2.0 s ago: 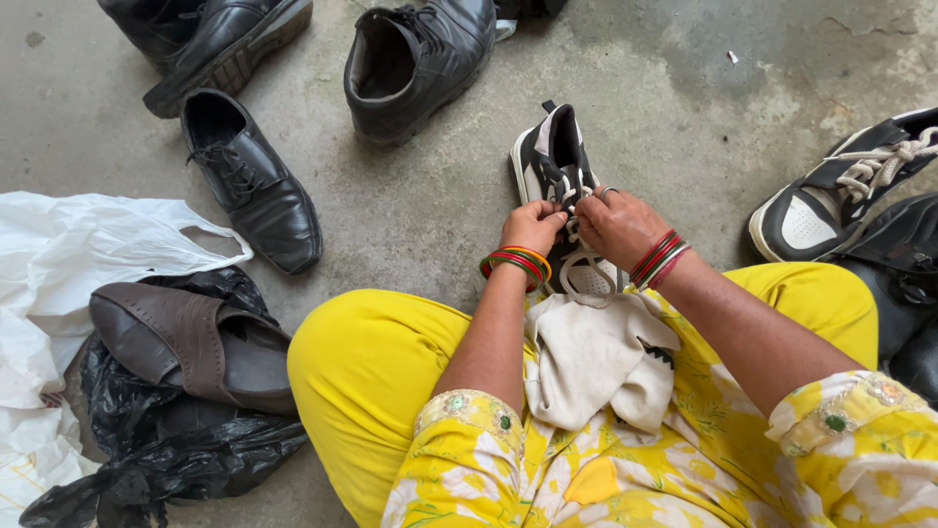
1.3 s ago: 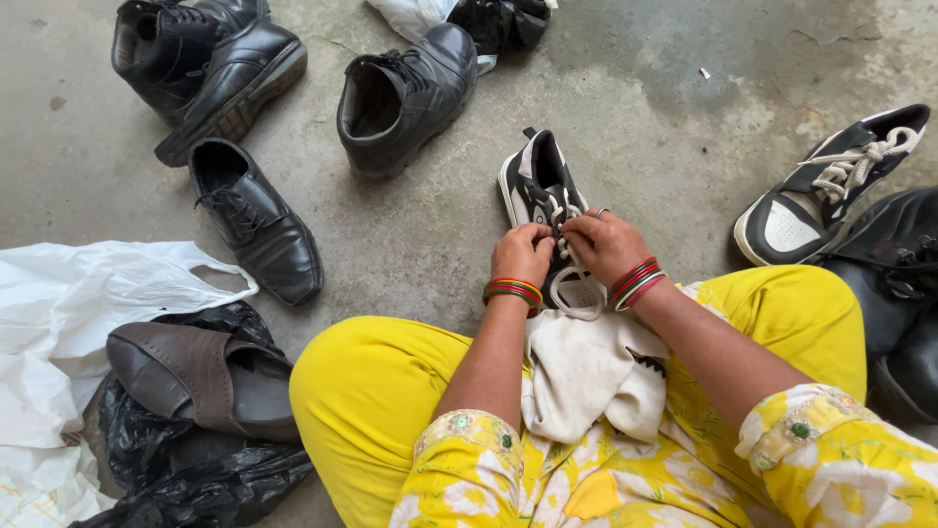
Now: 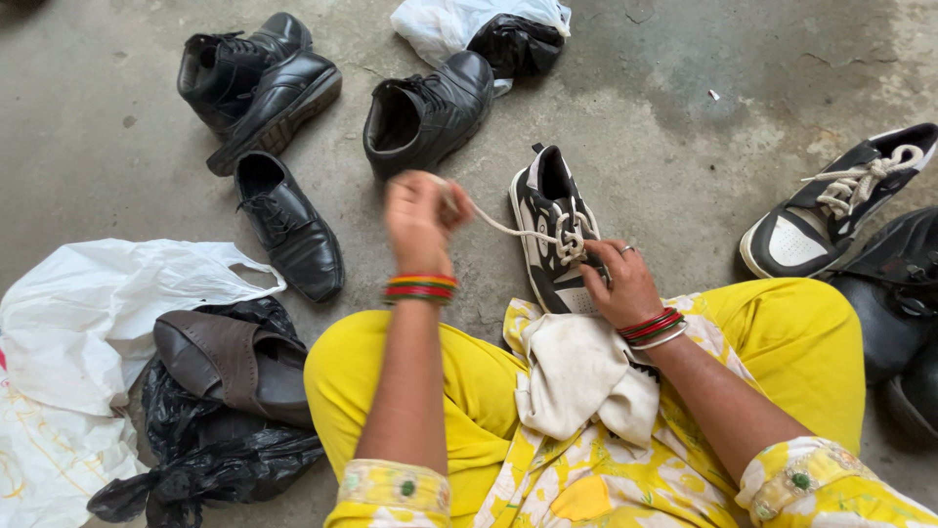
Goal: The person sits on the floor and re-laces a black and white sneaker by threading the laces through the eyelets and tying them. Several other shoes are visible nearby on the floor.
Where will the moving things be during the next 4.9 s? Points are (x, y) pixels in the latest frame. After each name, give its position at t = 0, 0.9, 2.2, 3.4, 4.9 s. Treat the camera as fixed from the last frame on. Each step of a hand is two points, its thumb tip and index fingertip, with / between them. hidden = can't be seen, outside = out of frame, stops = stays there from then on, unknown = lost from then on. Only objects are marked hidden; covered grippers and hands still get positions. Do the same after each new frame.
off-white shoelace: (557, 235) (564, 237) (569, 236) (557, 233) (580, 245)
left hand: (425, 177)/(429, 178) (533, 230)/(538, 232) (562, 251)/(564, 240) (588, 259)/(564, 237) (574, 236)/(571, 236)
right hand: (585, 272)/(587, 245) (585, 270)/(583, 244) (599, 250)/(589, 246) (577, 234)/(578, 228) (589, 230)/(585, 235)

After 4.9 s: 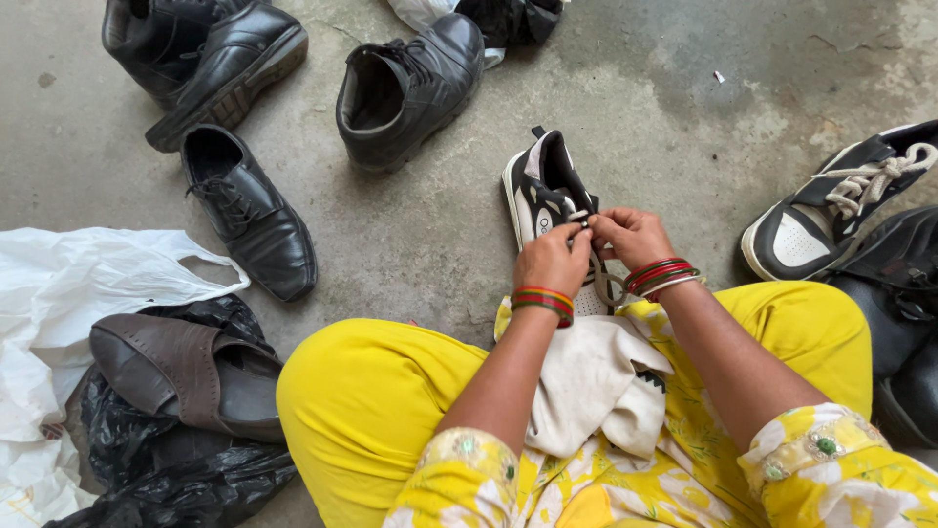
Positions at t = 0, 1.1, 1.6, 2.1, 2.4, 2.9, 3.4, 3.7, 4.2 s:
off-white shoelace: (586, 238) (575, 231) (572, 230) (580, 225) (582, 221) (570, 222) (586, 233) (582, 218) (585, 234)
left hand: (584, 231)/(579, 229) (458, 175)/(464, 180) (529, 216)/(530, 215) (557, 212)/(567, 218) (525, 212)/(539, 226) (561, 239)/(562, 239) (561, 238)/(578, 230) (590, 248)/(604, 234) (537, 190)/(537, 177)
right hand: (594, 219)/(589, 224) (625, 254)/(607, 231) (591, 216)/(602, 209) (574, 254)/(601, 213) (571, 247)/(608, 211) (584, 254)/(597, 199) (601, 280)/(592, 248) (590, 272)/(574, 257) (644, 228)/(637, 209)

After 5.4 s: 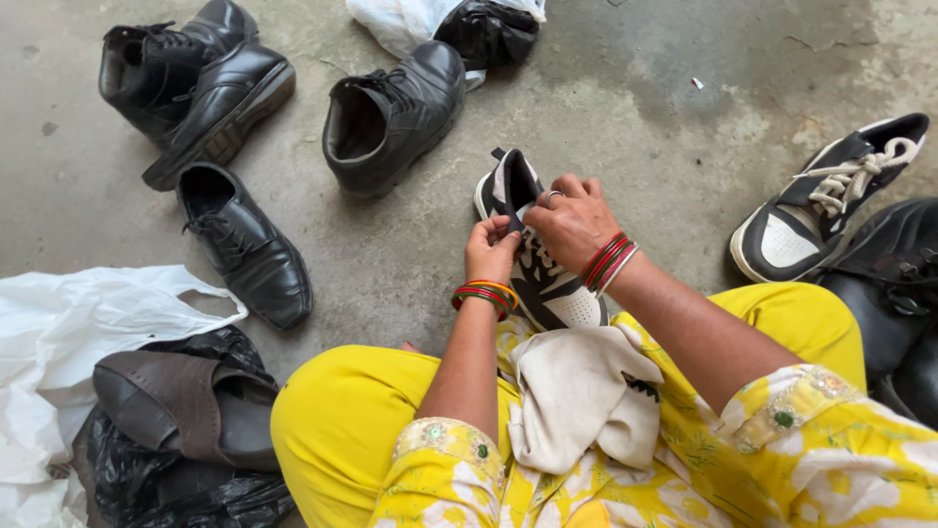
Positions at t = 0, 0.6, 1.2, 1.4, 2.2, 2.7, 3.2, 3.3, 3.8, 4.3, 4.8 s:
left hand: (516, 232)/(508, 220) (522, 231)/(510, 218) (521, 231)/(510, 220) (519, 232)/(511, 220) (519, 236)/(514, 232) (518, 238)/(509, 234) (527, 240)/(520, 241) (519, 238)/(518, 241) (449, 211)/(457, 216) (440, 217)/(439, 207) (511, 244)/(504, 238)
right hand: (541, 227)/(532, 221) (543, 229)/(534, 224) (547, 232)/(529, 225) (546, 233)/(528, 227) (546, 225)/(537, 220) (542, 235)/(534, 228) (544, 228)/(533, 205) (551, 224)/(540, 204) (571, 305)/(598, 233) (571, 277)/(591, 226) (581, 216)/(584, 212)

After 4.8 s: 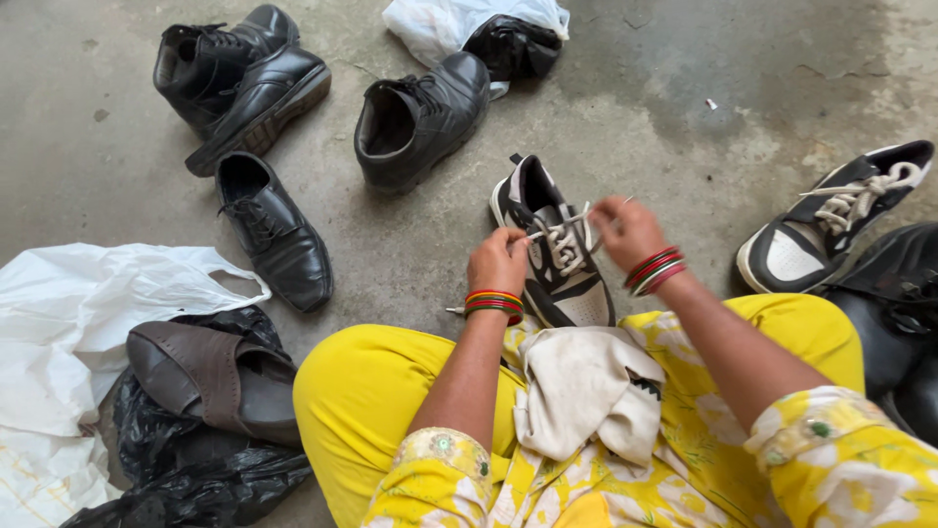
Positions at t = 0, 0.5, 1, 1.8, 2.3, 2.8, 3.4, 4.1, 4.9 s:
off-white shoelace: (561, 242) (575, 243) stops
left hand: (524, 242)/(518, 236) (523, 237)/(521, 238) (520, 236)/(518, 236) (522, 237)/(519, 237) (523, 236)/(520, 236) (507, 234)/(506, 235) (492, 229)/(491, 232) (491, 232)/(489, 234) (580, 251)/(563, 238)
right hand: (592, 218)/(595, 215) (630, 227)/(626, 230) (627, 231)/(630, 230) (628, 233)/(628, 233) (625, 233)/(625, 234) (639, 225)/(638, 226) (658, 221)/(657, 223) (660, 223)/(658, 225) (591, 252)/(604, 226)

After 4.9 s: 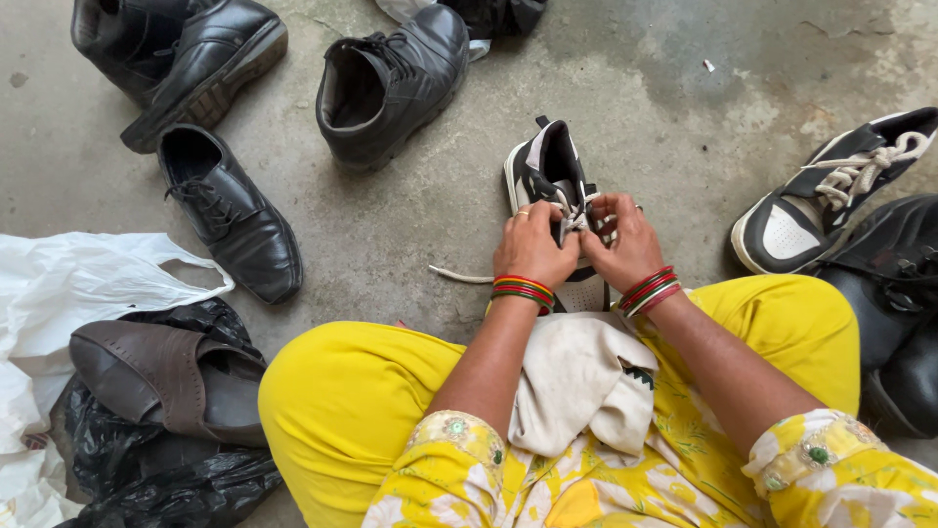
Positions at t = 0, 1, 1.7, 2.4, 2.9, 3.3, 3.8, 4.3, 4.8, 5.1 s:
left hand: (573, 233)/(555, 217) (568, 226)/(558, 199) (546, 200)/(550, 200) (559, 258)/(549, 250) (568, 258)/(544, 256) (563, 252)/(542, 262) (569, 226)/(547, 232) (576, 221)/(551, 212) (579, 225)/(548, 194) (582, 229)/(551, 198)
right hand: (583, 232)/(598, 204) (607, 203)/(583, 178) (598, 208)/(593, 196) (608, 243)/(613, 231) (583, 253)/(605, 250) (597, 249)/(614, 250) (588, 227)/(598, 219) (588, 227)/(611, 214) (590, 228)/(602, 214) (595, 240)/(601, 221)

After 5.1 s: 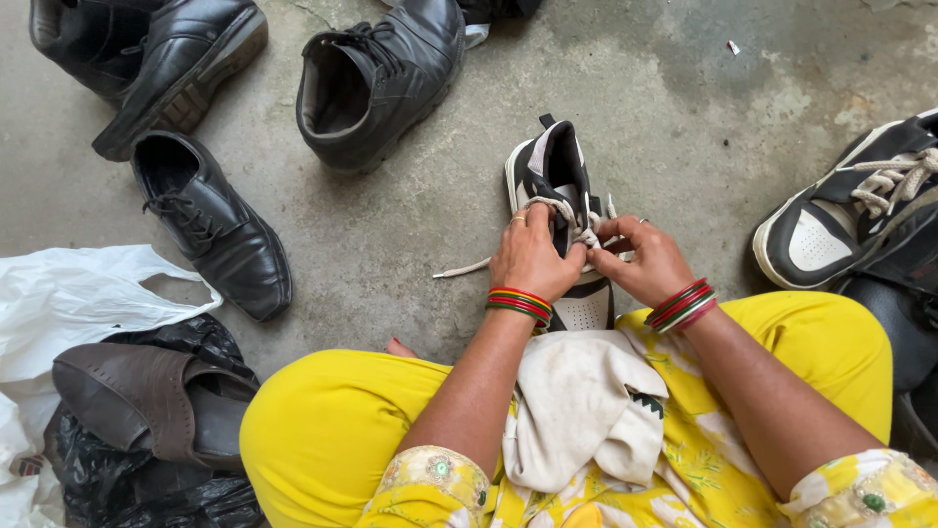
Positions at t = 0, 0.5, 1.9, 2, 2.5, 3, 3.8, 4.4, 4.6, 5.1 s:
black and white sneaker: (563, 224) (556, 222) (550, 231) (548, 231) (549, 232) (541, 235) (533, 243) stops
off-white shoelace: (582, 230) (575, 225) (565, 236) (568, 237) (570, 245) (560, 246) (560, 249) (553, 252) (553, 251) (563, 248)
left hand: (581, 246)/(548, 213) (569, 240)/(547, 230) (568, 245)/(554, 224) (569, 245)/(555, 227) (565, 256)/(558, 253) (539, 248)/(545, 238) (549, 250)/(549, 230) (530, 246)/(536, 218) (527, 244)/(534, 227) (551, 247)/(544, 233)
right hand: (595, 256)/(601, 234) (581, 251)/(605, 223) (582, 254)/(588, 241) (586, 250)/(589, 242) (592, 246)/(594, 246) (599, 242)/(593, 236) (586, 231)/(546, 207) (597, 232)/(561, 198) (569, 235)/(552, 219) (585, 227)/(560, 216)

